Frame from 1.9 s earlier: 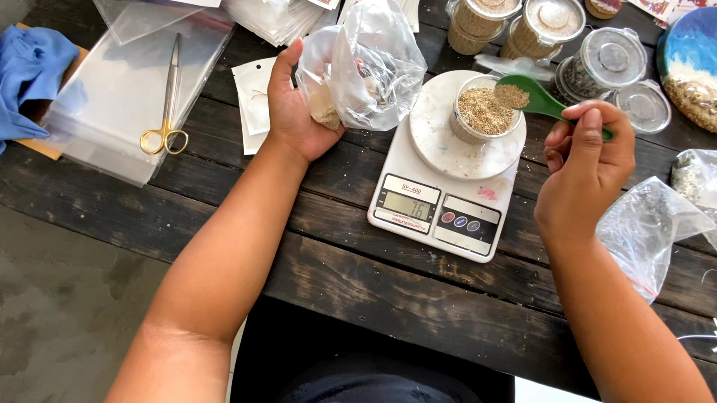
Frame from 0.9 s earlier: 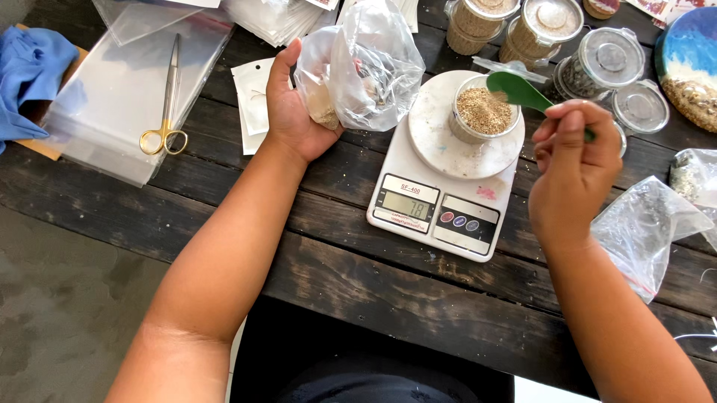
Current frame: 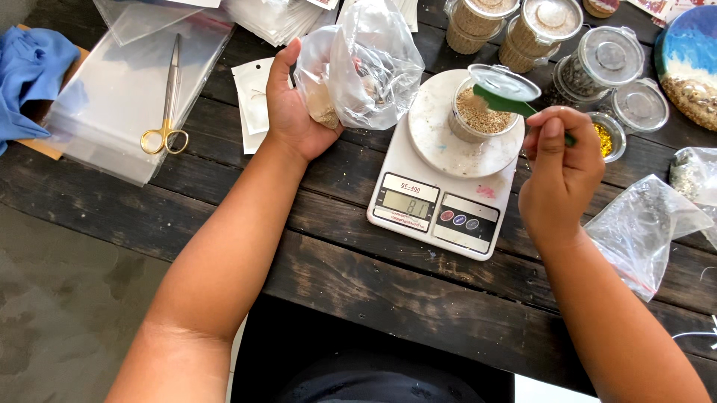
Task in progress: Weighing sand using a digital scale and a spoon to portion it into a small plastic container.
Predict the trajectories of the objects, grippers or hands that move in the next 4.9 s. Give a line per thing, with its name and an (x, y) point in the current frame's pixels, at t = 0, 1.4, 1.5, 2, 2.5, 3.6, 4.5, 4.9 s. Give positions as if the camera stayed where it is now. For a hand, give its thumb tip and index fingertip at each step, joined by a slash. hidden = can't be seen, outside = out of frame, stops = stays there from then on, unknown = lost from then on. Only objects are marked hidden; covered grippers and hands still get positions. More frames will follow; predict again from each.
green plastic spoon: (515, 106) (535, 133) (530, 122) (398, 78) (368, 106) (451, 78) (485, 65) (556, 105)
clear plastic bag of sand: (361, 69) (360, 65) (360, 65) (372, 80) (394, 109) (388, 91) (359, 63) (345, 51)
left hand: (297, 42)/(344, 50) (296, 41)/(344, 45) (294, 42)/(341, 46) (317, 78)/(370, 43) (357, 133)/(387, 87) (329, 101)/(368, 70) (304, 59)/(355, 40) (283, 37)/(325, 31)
right hand: (554, 120)/(535, 125) (600, 152)/(581, 158) (598, 144)/(572, 146) (422, 74)/(399, 76) (415, 117)/(427, 152) (496, 63)/(467, 68) (555, 51)/(530, 56) (627, 102)/(609, 104)

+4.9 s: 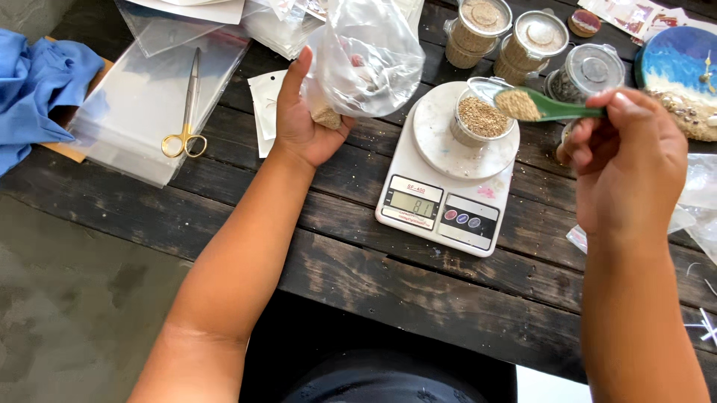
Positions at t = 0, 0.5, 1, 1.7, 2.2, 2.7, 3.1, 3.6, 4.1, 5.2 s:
green plastic spoon: (551, 110) (533, 147) (540, 111) (539, 96) (540, 97) (546, 94) (549, 92) stops
right hand: (613, 106)/(598, 108) (578, 145)/(569, 146) (590, 108)/(572, 110) (588, 86)/(569, 91) (590, 84)/(572, 90) (597, 85)/(578, 88) (601, 82)/(583, 87) (600, 83)/(582, 88) (602, 81)/(585, 86) (607, 78)/(586, 85)

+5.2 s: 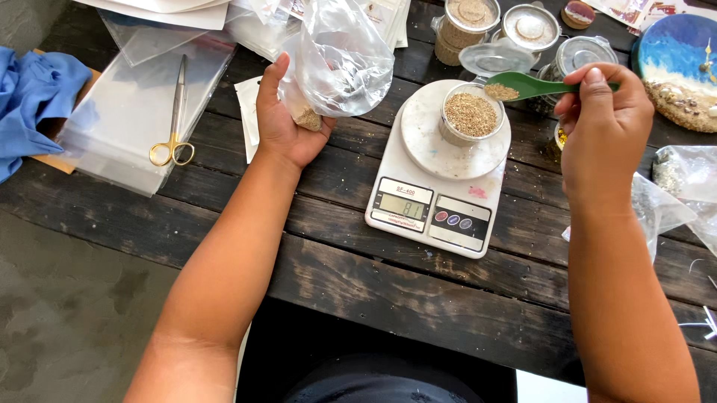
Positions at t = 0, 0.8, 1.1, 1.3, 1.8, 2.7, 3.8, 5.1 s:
green plastic spoon: (539, 86) (537, 83) (533, 86) (534, 86) (528, 97) (434, 107) (463, 120) (503, 98)
clear plastic bag of sand: (335, 63) (335, 62) (335, 62) (336, 63) (336, 63) (394, 105) (409, 127) (364, 80)
left hand: (286, 56)/(319, 54) (286, 56)/(317, 54) (286, 57)/(319, 55) (286, 57)/(319, 55) (287, 56)/(318, 54) (351, 117)/(385, 75) (360, 150)/(407, 93) (298, 67)/(353, 55)
right hand: (594, 73)/(573, 81) (587, 70)/(561, 80) (576, 73)/(554, 83) (582, 73)/(556, 83) (565, 84)/(542, 91) (473, 111)/(449, 109) (491, 108)/(470, 116) (562, 92)/(544, 98)

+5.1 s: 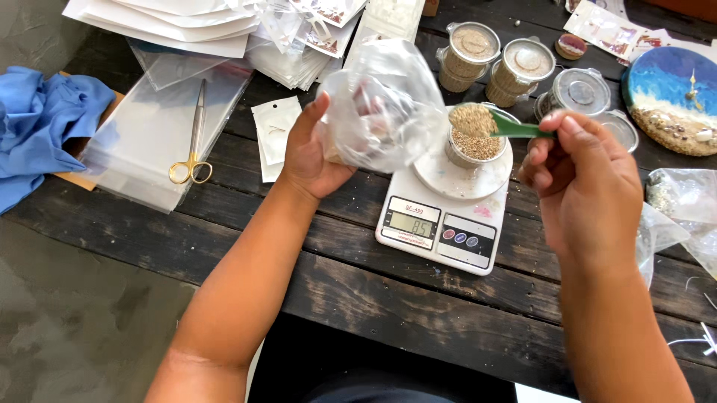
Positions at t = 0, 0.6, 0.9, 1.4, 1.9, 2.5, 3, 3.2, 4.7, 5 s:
green plastic spoon: (511, 129) (518, 172) (519, 150) (527, 140) (519, 131) (526, 129) stops
clear plastic bag of sand: (381, 110) (356, 100) (357, 101) stops
left hand: (323, 98)/(371, 86) (308, 89)/(344, 84) (309, 89)/(343, 86) (317, 90)/(353, 90) (314, 90)/(347, 91) stops
right hand: (565, 125)/(549, 130) (559, 174)/(546, 175) (558, 152)/(546, 152) (571, 144)/(555, 145) (561, 130)/(546, 132) (568, 125)/(554, 130) (572, 124)/(556, 128) stops

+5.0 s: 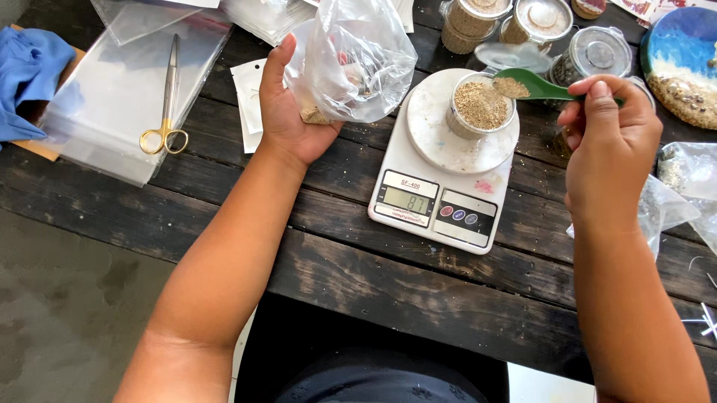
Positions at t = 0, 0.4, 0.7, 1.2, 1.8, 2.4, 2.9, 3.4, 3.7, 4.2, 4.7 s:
green plastic spoon: (542, 90) (541, 87) (538, 92) (532, 99) (530, 103) (553, 94) (437, 75) (403, 116) (426, 109) (463, 98) (476, 75)
clear plastic bag of sand: (351, 63) (350, 62) (349, 62) (348, 61) (349, 63) (368, 67) (407, 86) (422, 123) (419, 128) (413, 107) (401, 95)
left hand: (291, 39)/(332, 40) (290, 38)/(333, 36) (289, 39)/(333, 37) (288, 38)/(331, 37) (289, 39)/(332, 37) (307, 45)/(356, 37) (358, 97)/(399, 53) (370, 156)/(412, 90) (372, 155)/(417, 95) (354, 125)/(408, 71) (331, 85)/(394, 63)
right hand: (595, 85)/(574, 92) (581, 85)/(559, 92) (581, 88)/(556, 93) (570, 91)/(553, 94) (578, 97)/(556, 102) (630, 86)/(613, 87) (486, 86)/(456, 80) (469, 117)/(445, 113) (444, 128)/(435, 161) (504, 83)/(479, 89) (534, 64)/(515, 67)

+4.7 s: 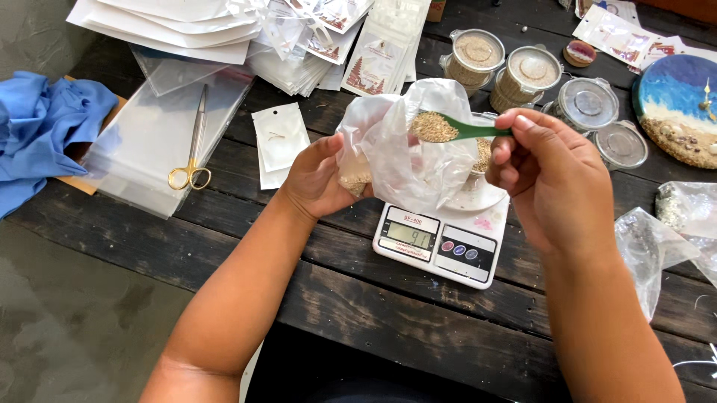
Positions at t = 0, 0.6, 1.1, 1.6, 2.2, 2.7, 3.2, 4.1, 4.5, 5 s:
green plastic spoon: (468, 131) (522, 124) (579, 167) (532, 167) (524, 142) (526, 142) (532, 140) stops
clear plastic bag of sand: (403, 146) (376, 118) (358, 108) stops
left hand: (341, 139)/(397, 116) (317, 104)/(367, 100) (308, 98)/(345, 91) stops
right hand: (519, 123)/(502, 125) (579, 125)/(564, 123) (634, 172)/(619, 171) (578, 173)/(564, 168) (571, 138)/(556, 138) (571, 141)/(556, 138) (580, 140)/(567, 137) (584, 137)/(570, 138) (586, 137)/(572, 139) (581, 138)/(564, 140)

